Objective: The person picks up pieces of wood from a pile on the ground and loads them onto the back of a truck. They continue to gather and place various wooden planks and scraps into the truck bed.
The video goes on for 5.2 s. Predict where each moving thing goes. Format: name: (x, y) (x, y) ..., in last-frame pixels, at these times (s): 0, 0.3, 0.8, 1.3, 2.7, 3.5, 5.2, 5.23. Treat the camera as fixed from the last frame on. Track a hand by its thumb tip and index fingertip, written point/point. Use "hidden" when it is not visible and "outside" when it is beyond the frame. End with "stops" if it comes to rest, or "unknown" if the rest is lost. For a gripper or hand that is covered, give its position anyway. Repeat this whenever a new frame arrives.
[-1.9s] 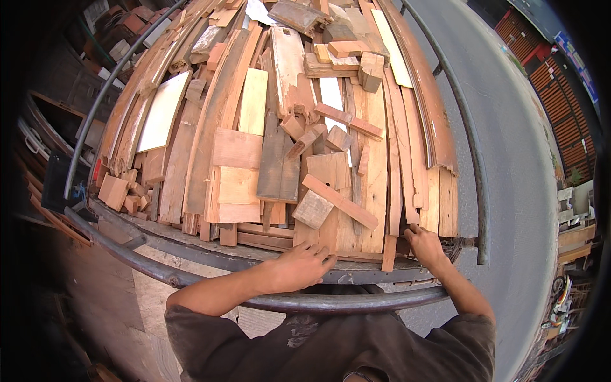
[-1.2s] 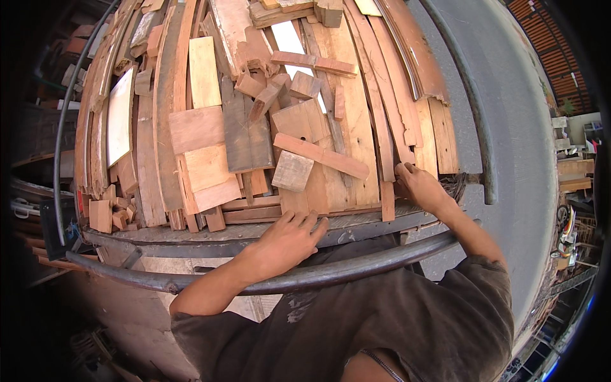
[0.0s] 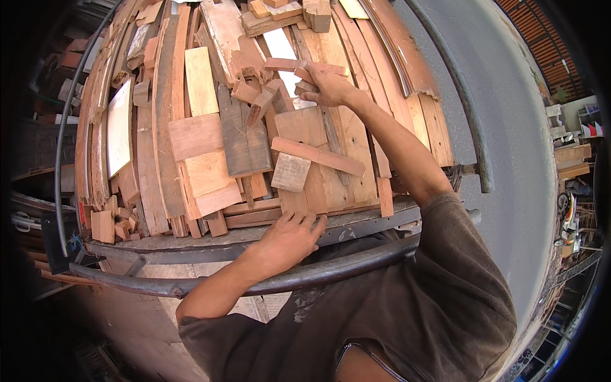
small reddish wood stick: (304, 74) (400, 125) (401, 175) hidden hidden hidden hidden hidden
small grey-brown wood block: (305, 90) (411, 144) (398, 184) (392, 195) (402, 184) (407, 176) (399, 170) (400, 169)
right hand: (307, 97)/(313, 69) (415, 134)/(395, 129) (408, 196)/(409, 176) (401, 199)/(409, 178) (410, 184)/(407, 173) (410, 193)/(415, 172) (402, 196)/(404, 174) (403, 197)/(406, 174)

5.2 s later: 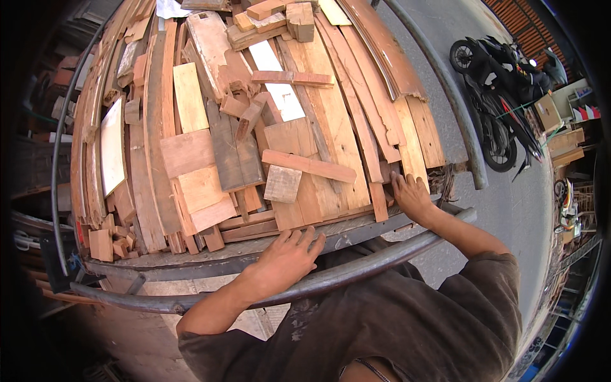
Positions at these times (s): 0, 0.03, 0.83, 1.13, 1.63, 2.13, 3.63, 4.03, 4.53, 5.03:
square brown board with a hole: (289, 138) (289, 138) (292, 142) (299, 114) (284, 121) (190, 4) hidden hidden hidden hidden
short brown wood offcut: (261, 100) (261, 100) (261, 100) (261, 100) (261, 100) (261, 100) (226, 32) hidden hidden hidden
narrow dark brown wood piece: (249, 117) (249, 117) (249, 117) (249, 117) (249, 117) (249, 117) (249, 117) (249, 117) (248, 111) (259, 97)
thin reddish wood strip: (292, 78) (292, 78) (292, 78) (292, 78) (292, 78) (292, 78) (292, 78) (292, 78) (292, 78) (281, 84)
left hand: (313, 265)/(319, 235) (313, 265)/(319, 235) (316, 261)/(322, 230) (318, 259)/(323, 229) (314, 254)/(320, 224) (319, 249)/(327, 225) (308, 248)/(317, 224) (315, 254)/(321, 222) stops
right hand: (395, 198)/(396, 176) (396, 198)/(397, 176) (294, 144)/(304, 121) (297, 114)/(311, 116) (297, 111)/(296, 123) outside/(210, 6) (211, 51)/(225, 43) (274, 126)/(293, 91) (281, 114)/(284, 100) (289, 110)/(305, 102)

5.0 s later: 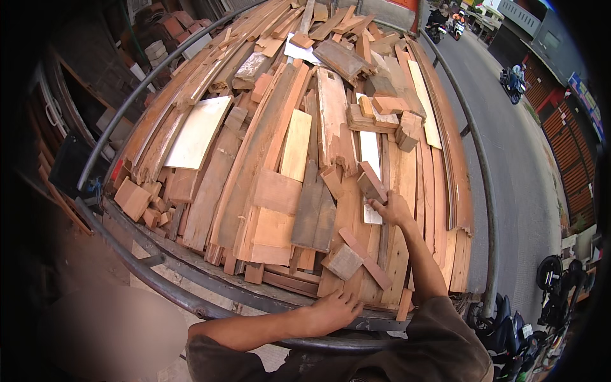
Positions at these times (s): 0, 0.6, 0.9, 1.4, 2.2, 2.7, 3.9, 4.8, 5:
thin reddish wood strip: (374, 179) (385, 30) hidden hidden hidden hidden hidden hidden hidden
small tan wood block: (332, 181) (332, 181) (332, 181) (370, 218) (384, 259) hidden hidden hidden hidden
flat reddish wood slat: (365, 258) (365, 258) (365, 258) (365, 258) (374, 258) (373, 16) hidden hidden hidden
pale grey square wood block: (344, 262) (344, 262) (344, 262) (344, 262) (344, 262) (344, 262) (370, 221) (384, 141) (379, 141)
left hand: (343, 323)/(359, 302) (344, 318)/(359, 302) (341, 321)/(359, 303) (341, 323)/(360, 305) (343, 329)/(361, 308) (347, 310)/(362, 294) (347, 324)/(362, 300) (343, 308)/(352, 280) (335, 305)/(345, 276)
right hand: (371, 203)/(384, 202) (384, 34)/(403, 52) (319, 163)/(329, 135) (360, 223)/(374, 197) (378, 277)/(388, 254) (373, 29)/(388, 39) (380, 215)/(377, 217) (397, 131)/(421, 133) (392, 134)/(416, 133)

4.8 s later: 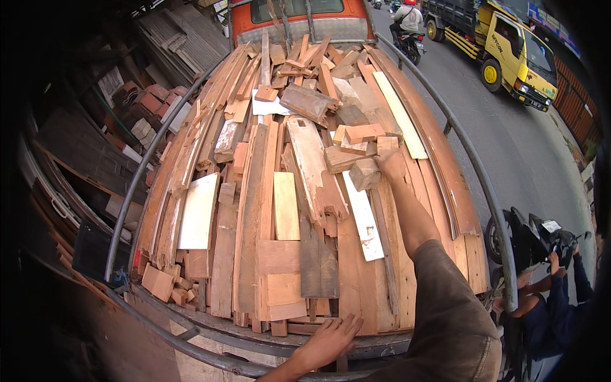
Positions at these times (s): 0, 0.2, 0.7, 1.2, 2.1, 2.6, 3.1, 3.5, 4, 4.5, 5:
weathered grey-brown timber chunk: hidden hidden hidden hidden hidden (384, 125) (384, 125) (384, 125) (384, 125) (384, 125) (371, 146)
left hand: (357, 344)/(360, 318) (349, 342)/(352, 317) (356, 362)/(369, 341) (357, 362)/(373, 346) (379, 371)/(391, 349) (436, 369)/(435, 341) (453, 352)/(436, 343) (456, 350)/(426, 353) (430, 365)/(420, 369) (451, 229)/(436, 234) (390, 183)/(362, 181)
right hand: (376, 157)/(400, 149) (372, 161)/(395, 151) (353, 232)/(363, 208) (360, 279)/(370, 266) (364, 296)/(374, 281) (465, 369)/(477, 342) (509, 328)/(512, 305) (513, 293)/(504, 274) (510, 188)/(498, 177) (413, 122)/(399, 110) (386, 137)/(355, 135)

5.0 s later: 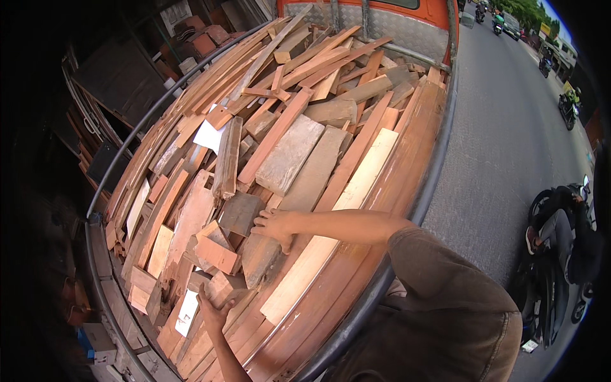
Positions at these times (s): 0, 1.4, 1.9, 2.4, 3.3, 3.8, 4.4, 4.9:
thick tan timber chunk: (223, 288) (357, 149) (391, 71) (417, 64) stops
flat orange wood block: (217, 254) (217, 254) (206, 273) (206, 217) (416, 78) stops
weathered grey-brown timber chunk: (260, 254) (395, 76) (395, 76) (395, 76) (395, 76) (395, 76) (395, 76) hidden
dark grey square wood block: (241, 213) (241, 213) (241, 213) (241, 213) (241, 213) (243, 214) (320, 158) (392, 74)
left hand: (236, 305)/(205, 286) (369, 154)/(337, 155) (215, 264)/(191, 271) (225, 227)/(196, 238) (227, 257)/(215, 288) (255, 233)/(217, 215) (320, 204)/(295, 156) (371, 107)/(344, 74)
right hand: (291, 254)/(254, 229) (369, 138)/(348, 130) (408, 65)/(407, 75) (398, 80)/(395, 84) (409, 76)/(402, 82) (378, 90)/(372, 90) (365, 126)/(352, 140) (401, 63)/(398, 78)

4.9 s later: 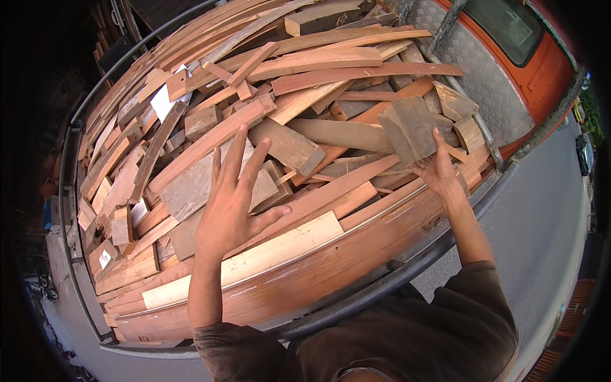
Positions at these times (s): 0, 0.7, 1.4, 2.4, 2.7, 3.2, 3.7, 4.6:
dark grey square wood block: (412, 130) (431, 105) stops
long grey-brown plank: (342, 135) (332, 126) (381, 136) (385, 138) (388, 141) (398, 139) (404, 139) (418, 128)
short wide grey-brown plank: (287, 146) (287, 146) (284, 146) (263, 157) (286, 147) (284, 144) (283, 145) (283, 139)
left hand: (283, 215)/(260, 144) (216, 281)/(189, 251) (318, 169)/(292, 147) (268, 146)/(240, 142) (254, 140)/(232, 149) (294, 160)/(271, 119) (275, 163)/(277, 131) (281, 161)/(263, 139)
right hand: (432, 132)/(418, 139) (369, 140)/(377, 113) (452, 160)/(455, 122) (432, 156)/(427, 126) (442, 157)/(435, 131) (404, 152)/(403, 126) (359, 146)/(354, 117) (310, 130)/(320, 120)

